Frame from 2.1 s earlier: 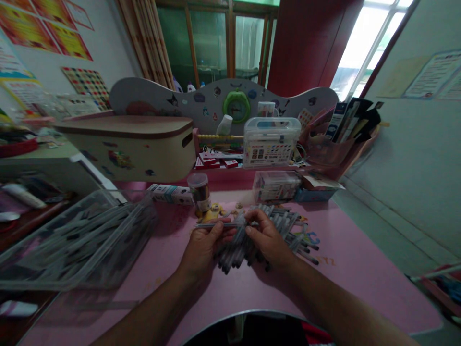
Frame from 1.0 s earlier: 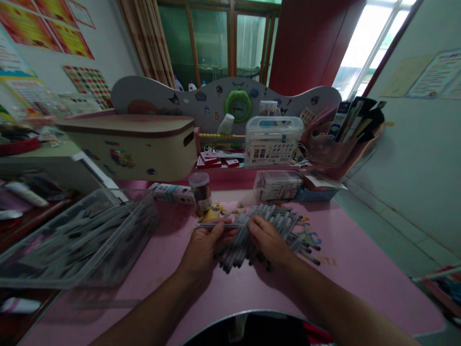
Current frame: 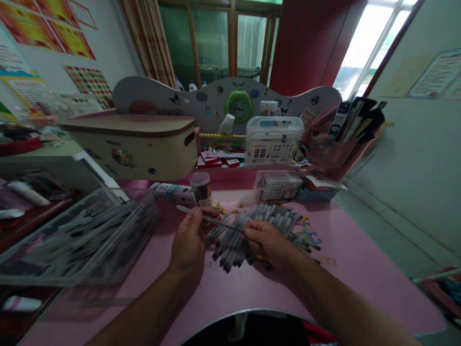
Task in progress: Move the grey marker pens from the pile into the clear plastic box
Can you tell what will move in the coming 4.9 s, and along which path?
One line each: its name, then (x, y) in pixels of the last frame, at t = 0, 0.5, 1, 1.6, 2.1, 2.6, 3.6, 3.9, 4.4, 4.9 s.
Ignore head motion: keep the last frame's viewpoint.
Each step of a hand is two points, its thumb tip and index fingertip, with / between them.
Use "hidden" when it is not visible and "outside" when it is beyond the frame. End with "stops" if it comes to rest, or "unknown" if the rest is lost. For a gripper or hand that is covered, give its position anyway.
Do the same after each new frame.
grey marker pen: (209, 219) (227, 231) (238, 253) (198, 228) hidden hidden hidden hidden hidden hidden
grey marker pen: hidden hidden hidden hidden (210, 237) (210, 237) (230, 224) (236, 221) (230, 224) (229, 226)
left hand: (203, 208)/(209, 213) (229, 216)/(228, 223) (237, 232)/(244, 234) (208, 207)/(208, 222) unknown
right hand: (242, 230)/(246, 236) (238, 231)/(240, 234) (244, 237)/(239, 239) (251, 227)/(245, 229) (249, 228)/(244, 233) (249, 228)/(245, 232) (246, 229)/(243, 211) (245, 229)/(234, 230) (238, 235)/(224, 231) (236, 238)/(234, 248)

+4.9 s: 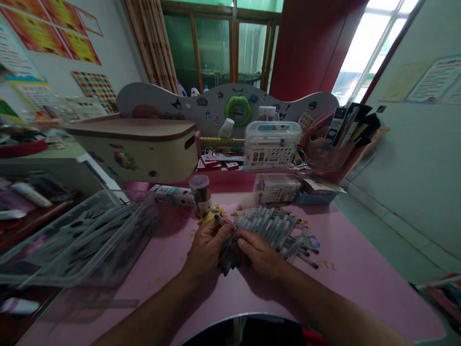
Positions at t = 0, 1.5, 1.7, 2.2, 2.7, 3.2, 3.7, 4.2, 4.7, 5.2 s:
grey marker pen: (228, 229) (227, 228) (228, 230) (220, 264) (227, 222) (225, 223) (225, 223) (224, 222) (220, 220) (213, 220)
left hand: (231, 224)/(231, 227) (231, 222)/(229, 226) (224, 215)/(225, 222) (243, 241)/(244, 252) (231, 227)/(231, 220) (226, 219)/(226, 219) (224, 219)/(225, 219) (224, 219)/(225, 219) (216, 214)/(217, 216) (203, 208)/(208, 214)
right hand: (234, 240)/(232, 250) (234, 240)/(225, 244) (237, 234)/(232, 236) (242, 226)/(249, 246) (252, 214)/(258, 229) (250, 217)/(251, 232) (247, 221)/(252, 232) (248, 223)/(250, 225) (251, 230)/(255, 227) (240, 233)/(246, 239)

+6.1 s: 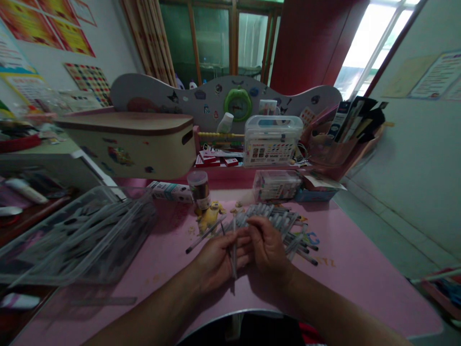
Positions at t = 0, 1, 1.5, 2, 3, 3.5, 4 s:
grey marker pen: (234, 250) (170, 208) hidden hidden hidden hidden hidden
grey marker pen: (205, 235) (205, 235) (205, 235) (205, 235) (224, 223) (227, 226) (220, 232)
left hand: (240, 234)/(246, 233) (190, 208)/(188, 204) unknown
right hand: (252, 228)/(245, 223) (250, 236)/(242, 231) (246, 237)/(238, 234) (246, 237)/(239, 235) (244, 231)/(239, 212) (239, 237)/(235, 242) (234, 242)/(225, 245)

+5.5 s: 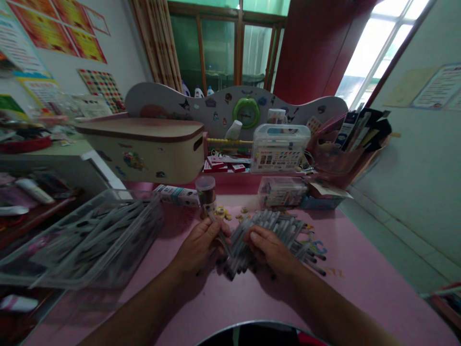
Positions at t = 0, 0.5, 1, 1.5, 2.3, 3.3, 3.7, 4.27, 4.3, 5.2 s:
grey marker pen: (220, 235) (222, 269) (228, 233) (228, 230) (229, 232) (227, 231) (227, 231) (227, 231) (227, 231) (191, 215)
left hand: (224, 221)/(226, 230) (243, 249)/(246, 244) (234, 232)/(236, 227) (229, 225)/(232, 226) (229, 228)/(231, 227) (228, 227)/(229, 226) (228, 228)/(229, 227) (228, 226)/(230, 226) (227, 225)/(229, 226) (175, 209)/(182, 210)
right hand: (247, 233)/(245, 242) (248, 232)/(254, 249) (256, 223)/(260, 240) (249, 237)/(252, 234) (255, 225)/(257, 244) (250, 236)/(251, 235) (250, 233)/(253, 238) (249, 234)/(254, 236) (249, 236)/(254, 234) (254, 227)/(261, 236)

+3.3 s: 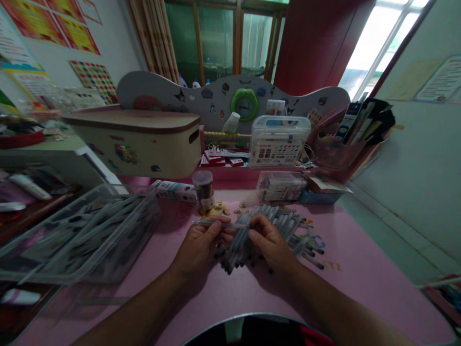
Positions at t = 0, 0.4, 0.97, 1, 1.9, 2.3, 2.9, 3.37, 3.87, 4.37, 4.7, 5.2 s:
grey marker pen: (224, 225) (224, 225) (224, 225) (224, 225) (188, 209) (223, 242) (233, 254) (233, 260) (178, 202) (118, 187) hidden hidden
left hand: (225, 221)/(226, 220) (225, 222)/(226, 221) (225, 221)/(227, 221) (225, 220)/(227, 221) (172, 203)/(179, 205) (226, 220)/(229, 233) (238, 237)/(242, 233) (234, 233)/(239, 232) (198, 203)/(194, 209) (134, 181)/(121, 192) (134, 186)/(126, 188) (200, 245)/(201, 246)
right hand: (247, 230)/(250, 229) (248, 227)/(251, 232) (247, 229)/(252, 230) (247, 230)/(252, 229) (252, 222)/(259, 231) (240, 238)/(239, 241) (249, 247)/(239, 241) (246, 235)/(239, 234) (252, 230)/(248, 235) (251, 232)/(246, 244) (250, 233)/(245, 238) (245, 236)/(244, 246)

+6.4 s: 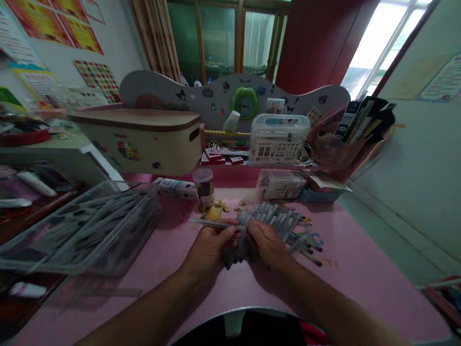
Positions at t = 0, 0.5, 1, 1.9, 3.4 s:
left hand: (238, 227)/(235, 223) (225, 222)/(227, 222) (225, 222)/(226, 223) (225, 223)/(226, 223) (218, 217)/(222, 224)

